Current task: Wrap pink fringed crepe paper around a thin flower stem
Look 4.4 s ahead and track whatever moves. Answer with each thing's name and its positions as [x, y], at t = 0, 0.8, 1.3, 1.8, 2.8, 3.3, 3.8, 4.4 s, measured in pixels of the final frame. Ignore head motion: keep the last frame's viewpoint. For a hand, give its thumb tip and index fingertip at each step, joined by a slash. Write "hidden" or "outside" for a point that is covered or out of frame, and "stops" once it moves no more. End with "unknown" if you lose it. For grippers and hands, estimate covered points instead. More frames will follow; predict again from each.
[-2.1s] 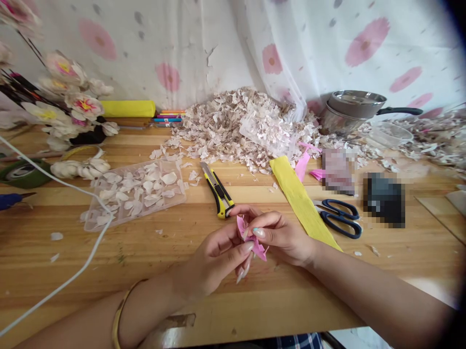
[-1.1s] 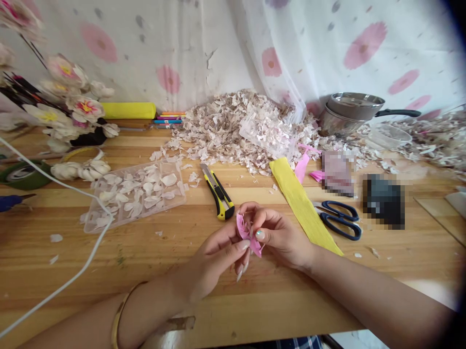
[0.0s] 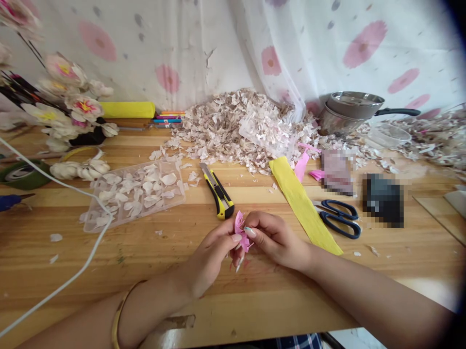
right hand: [248, 232]/[248, 241] [248, 232]/[248, 240] [246, 227]/[253, 248] [249, 231]/[249, 241] [248, 235]/[251, 247] [248, 236]/[255, 253] [248, 225]/[256, 249] [250, 233]/[246, 239]

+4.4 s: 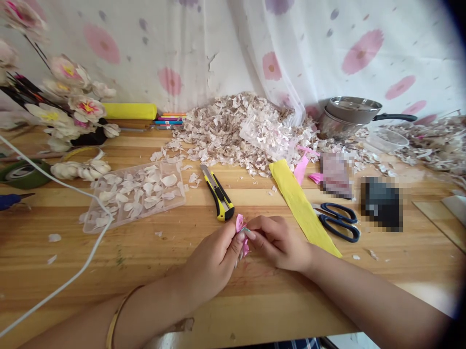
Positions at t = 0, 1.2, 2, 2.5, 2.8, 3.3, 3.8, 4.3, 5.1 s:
left hand: [244, 233]/[248, 240] [248, 238]/[247, 251] [246, 236]/[248, 247] [246, 234]/[247, 246] [248, 236]/[247, 253] [248, 232]/[249, 246] stops
right hand: [249, 235]/[245, 241] [248, 230]/[254, 251] [246, 230]/[253, 252] [246, 236]/[250, 245] [246, 228]/[249, 252] [256, 223]/[259, 236] [249, 235]/[243, 231] [252, 231]/[253, 238] [249, 221]/[251, 231]

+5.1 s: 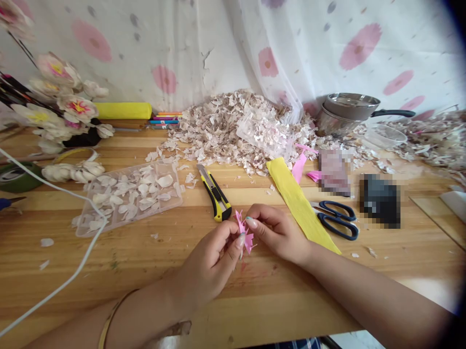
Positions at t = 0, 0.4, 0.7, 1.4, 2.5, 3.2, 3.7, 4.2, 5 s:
left hand: [243, 238]/[247, 244] [246, 241]/[249, 245] [249, 244]/[250, 252] [249, 246]/[249, 256] [245, 240]/[248, 254] [242, 236]/[243, 255] [242, 234]/[248, 244] [245, 240]/[249, 252] [246, 240]/[247, 253]
right hand: [247, 221]/[249, 231] [243, 228]/[252, 244] [246, 228]/[252, 255] [247, 226]/[254, 252] [247, 231]/[249, 241] [249, 230]/[251, 240] [249, 227]/[250, 240] [246, 226]/[254, 241] [253, 220]/[254, 241]

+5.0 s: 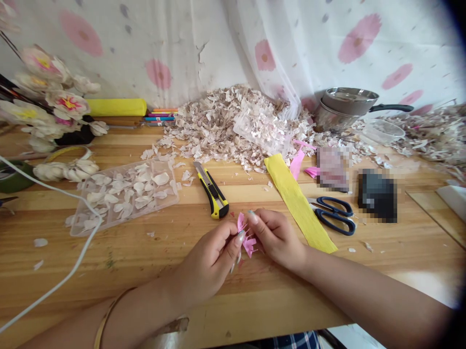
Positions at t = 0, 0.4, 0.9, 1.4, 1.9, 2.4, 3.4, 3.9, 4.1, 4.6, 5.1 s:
pink fringed crepe paper piece: [245, 236] [235, 224] [234, 223] [235, 228] [237, 230] [238, 230] [237, 229] [237, 227] [238, 225] [238, 227] [238, 229]
left hand: [243, 237]/[244, 249] [234, 224]/[237, 233] [237, 226]/[239, 240] [239, 228]/[237, 248] [238, 230]/[237, 250] [237, 231]/[236, 248] [237, 232]/[235, 248] [237, 229]/[236, 246] stops
right hand: [250, 216]/[251, 237] [242, 227]/[246, 239] [241, 232]/[243, 232] [240, 243]/[240, 235] [243, 242]/[241, 238] [245, 242]/[243, 239] [243, 244]/[243, 245] [241, 245]/[241, 241] [242, 244]/[242, 240] [247, 241]/[243, 241] [243, 243]/[240, 233]

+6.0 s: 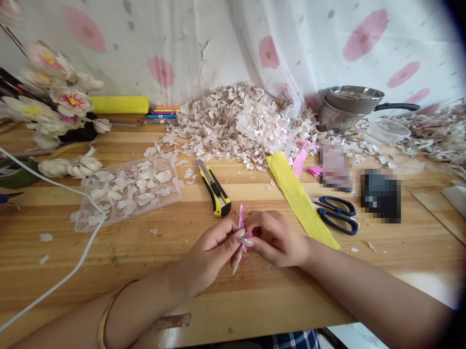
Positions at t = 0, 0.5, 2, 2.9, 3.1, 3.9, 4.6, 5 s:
right hand: [245, 244]/[245, 238] [248, 243]/[242, 240] [246, 237]/[242, 236] [253, 240]/[249, 240] [254, 239]/[249, 239] [253, 241]/[247, 230] stops

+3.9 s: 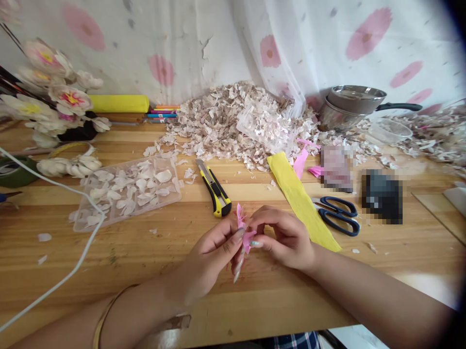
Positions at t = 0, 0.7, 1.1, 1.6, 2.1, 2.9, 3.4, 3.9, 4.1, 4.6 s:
right hand: [255, 243]/[248, 231] [253, 246]/[250, 233] [256, 244]/[252, 234] [253, 241]/[249, 231] [250, 232]/[248, 225] [251, 225]/[255, 230] [255, 223]/[251, 230] [247, 231]/[246, 233] [248, 230]/[247, 237] [251, 234]/[245, 230]

